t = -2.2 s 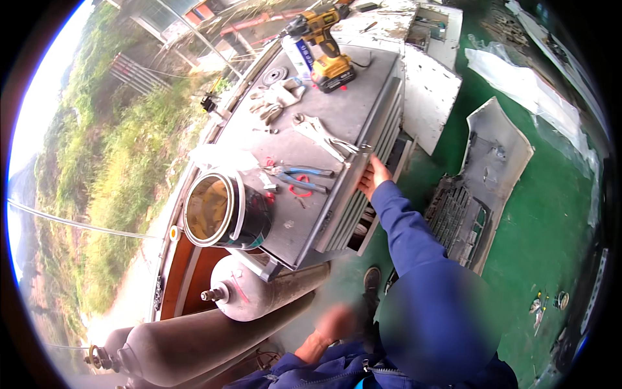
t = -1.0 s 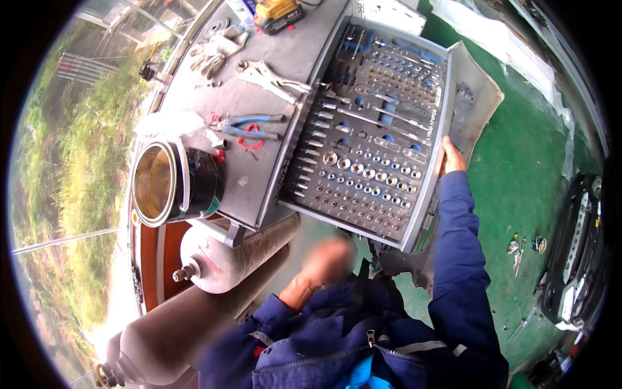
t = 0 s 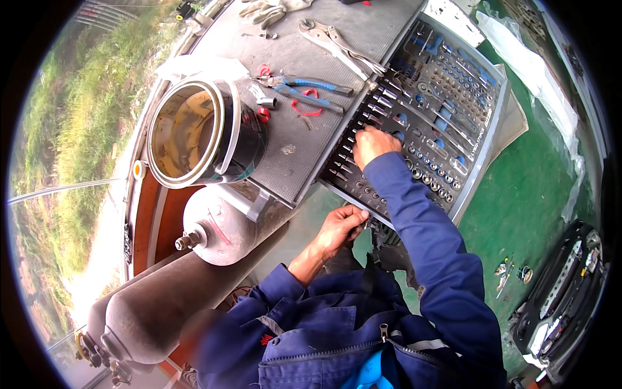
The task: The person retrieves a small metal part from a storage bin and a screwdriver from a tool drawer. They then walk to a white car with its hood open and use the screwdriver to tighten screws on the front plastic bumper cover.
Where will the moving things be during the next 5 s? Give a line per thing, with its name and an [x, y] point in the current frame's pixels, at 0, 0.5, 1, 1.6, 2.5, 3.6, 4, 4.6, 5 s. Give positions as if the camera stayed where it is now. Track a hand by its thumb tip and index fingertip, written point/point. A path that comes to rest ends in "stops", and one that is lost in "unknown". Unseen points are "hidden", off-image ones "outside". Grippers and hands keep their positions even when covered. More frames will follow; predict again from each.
small metal socket bit: hidden hidden hidden hidden [434, 308] [465, 379] [492, 357] [529, 324] [530, 328]
handful of small bolts and washers: [363, 224] [365, 222] [362, 219] [363, 220] [413, 298] [468, 371] [493, 350] [531, 317] hidden
left hand: [364, 213]/[365, 221] [364, 211]/[363, 221] [363, 212]/[363, 220] [363, 211]/[363, 220] [414, 293]/[419, 291] [469, 371]/[468, 371] [495, 348]/[493, 350] [533, 315]/[530, 318] [532, 328]/[530, 329]
right hand: [360, 144]/[363, 142] [360, 145]/[363, 140] [357, 155]/[361, 151] [356, 152]/[364, 140] [428, 315]/[437, 302] [462, 380]/[466, 380] [490, 362]/[492, 361] [526, 332]/[529, 329] [510, 338]/[508, 337]

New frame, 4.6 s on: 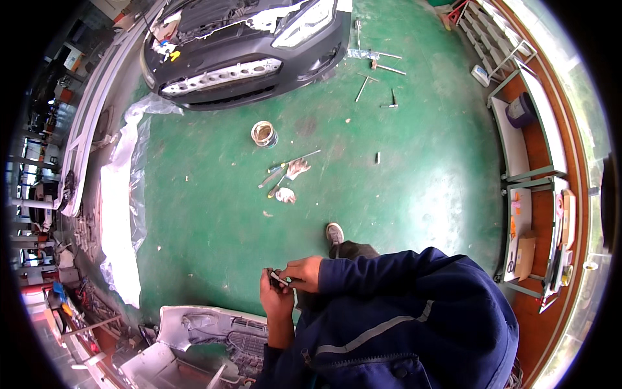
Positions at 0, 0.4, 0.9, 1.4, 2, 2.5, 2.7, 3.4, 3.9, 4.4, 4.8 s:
small metal socket bit: [278, 279] [290, 188] hidden hidden hidden hidden [352, 102] [317, 128] [301, 112] [270, 93] [266, 66]
black-handled socket screwdriver with ratchet: [394, 98] [394, 98] [394, 98] [394, 98] [394, 98] [369, 99] [364, 77] [386, 111] [328, 100] [304, 82] [301, 56]
handful of small bolts and washers: [269, 274] hidden hidden hidden hidden hidden hidden hidden [300, 109] [272, 95] [266, 77]
left hand: [264, 271]/[272, 273] [288, 172]/[293, 177] [332, 108]/[332, 112] [357, 103]/[355, 101] [360, 105]/[358, 104] [365, 108]/[361, 110] [352, 99]/[353, 103] [314, 124]/[316, 126] [292, 109]/[298, 109] [259, 89]/[266, 89] [251, 74]/[260, 73]
right hand: [292, 288]/[284, 279] [342, 179]/[343, 173] [385, 149]/[388, 153] [395, 115]/[402, 117] [379, 124]/[385, 129] [369, 117]/[372, 119] [371, 99]/[369, 101] [392, 110]/[390, 113] [338, 97]/[330, 94] [313, 74]/[300, 70] [310, 49]/[296, 47]

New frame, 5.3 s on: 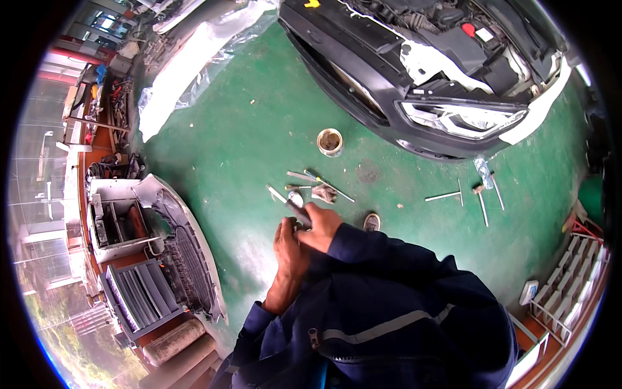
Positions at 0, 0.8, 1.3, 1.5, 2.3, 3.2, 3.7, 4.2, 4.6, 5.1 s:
small metal socket bit: [272, 190] [206, 181] [212, 122] [203, 105] [245, 10] [262, 10] [261, 14] [258, 14] stops
black-handled socket screwdriver with ratchet: [296, 210] [230, 186] [229, 126] [218, 100] [261, 30] [266, 36] stops
handful of small bolts and washers: hidden hidden hidden hidden [239, 17] [254, 20] [251, 25] hidden hidden hidden
left hand: [300, 225]/[298, 219] [240, 181]/[248, 181] [228, 132]/[232, 137] [220, 109]/[223, 113] [243, 10]/[249, 11] [260, 13]/[264, 17] [253, 21]/[260, 21] [254, 17]/[259, 16] [253, 13]/[256, 13] [260, 20]/[261, 23]
right hand: [298, 232]/[307, 216] [234, 196]/[232, 183] [230, 136]/[233, 125] [221, 115]/[222, 106] [251, 23]/[254, 15] [246, 30]/[258, 25] [247, 36]/[261, 30] [246, 34]/[259, 28] [247, 33]/[258, 26] [249, 34]/[261, 30]

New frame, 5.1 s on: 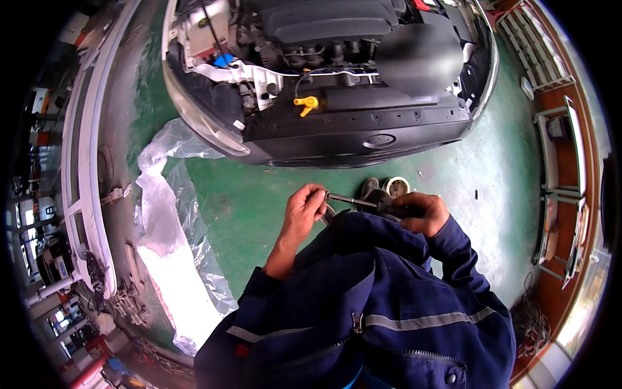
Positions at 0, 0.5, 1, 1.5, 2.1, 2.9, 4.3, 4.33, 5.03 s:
small metal socket bit: [332, 196] [369, 144] [387, 119] [381, 117] [378, 111] [388, 143] [376, 110] [377, 109] [381, 114]
black-handled socket screwdriver with ratchet: [381, 207] [408, 162] [407, 143] [396, 141] [391, 132] [397, 155] [388, 128] stops
dark screw with washer: [325, 195] [359, 145] [379, 125] [378, 120] stops
left hand: [321, 192]/[326, 194] [350, 146]/[354, 148] [372, 130]/[375, 136] [378, 133]/[379, 136] [381, 139]/[388, 149] [376, 176]/[379, 179] [350, 146]/[354, 149] [350, 142]/[353, 145] [337, 113]/[333, 105]
right hand: [408, 226]/[397, 205] [427, 182]/[417, 162] [417, 162]/[415, 142] [401, 159]/[403, 139] [393, 145]/[394, 127] [396, 169]/[399, 143] [384, 142]/[388, 123] [384, 143]/[388, 123] [379, 149]/[388, 128]

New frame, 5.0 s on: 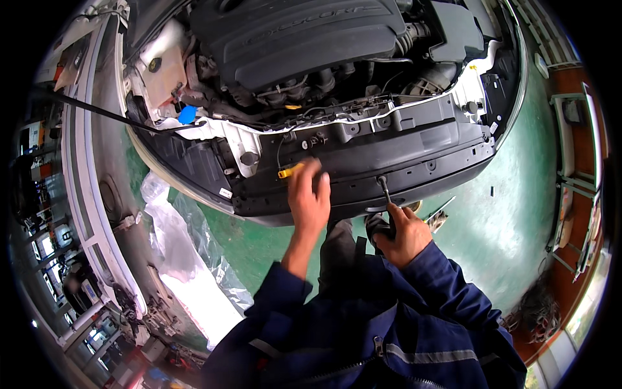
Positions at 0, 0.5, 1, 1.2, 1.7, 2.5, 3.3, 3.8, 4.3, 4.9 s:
small metal socket bit: [384, 185] [379, 185] [375, 183] [374, 183] [374, 184] [375, 183] [368, 185] stops
black-handled socket screwdriver with ratchet: [391, 212] [398, 216] [400, 214] [402, 212] [407, 208] [410, 202] [399, 188] [394, 187] [405, 195] [400, 182]
left hand: [330, 182]/[324, 170] [372, 211]/[372, 207] [378, 215]/[379, 207] [386, 211]/[380, 202] [393, 200]/[380, 191] [389, 200]/[377, 191] [393, 200]/[379, 191] [391, 197]/[380, 187] [394, 198]/[379, 189] [396, 200]/[383, 191]
right hand: [380, 238]/[393, 204] [395, 245]/[397, 204] [404, 243]/[399, 204] [407, 243]/[402, 203] [415, 239]/[409, 200] [431, 212]/[418, 203] [422, 200]/[404, 174] [430, 206]/[408, 175] [427, 211]/[412, 196] [419, 192]/[405, 173]

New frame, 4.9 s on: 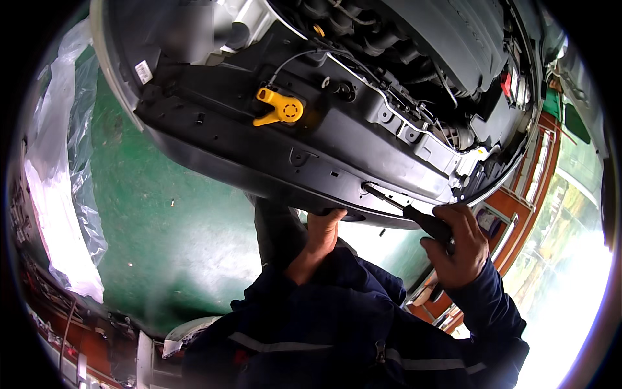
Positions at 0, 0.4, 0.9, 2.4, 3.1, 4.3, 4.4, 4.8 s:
small metal socket bit: [372, 191] [369, 193] [370, 195] [370, 197] [371, 194] [437, 227] [353, 222] [374, 201]
black-handled socket screwdriver with ratchet: [418, 217] [414, 218] [410, 216] [414, 210] [419, 209] [444, 260] [391, 257] [350, 231]
left hand: [345, 211]/[334, 192] [347, 208]/[337, 190] [348, 204]/[337, 187] [351, 206]/[336, 186] [353, 204]/[341, 189] [290, 221]/[286, 209] [303, 233]/[297, 210] [325, 209]/[372, 155]
right hand: [430, 239]/[437, 215] [424, 239]/[431, 217] [428, 236]/[430, 219] [430, 222]/[435, 207] [432, 223]/[438, 201] [430, 276]/[435, 249] [388, 274]/[392, 256] [334, 225]/[329, 226]

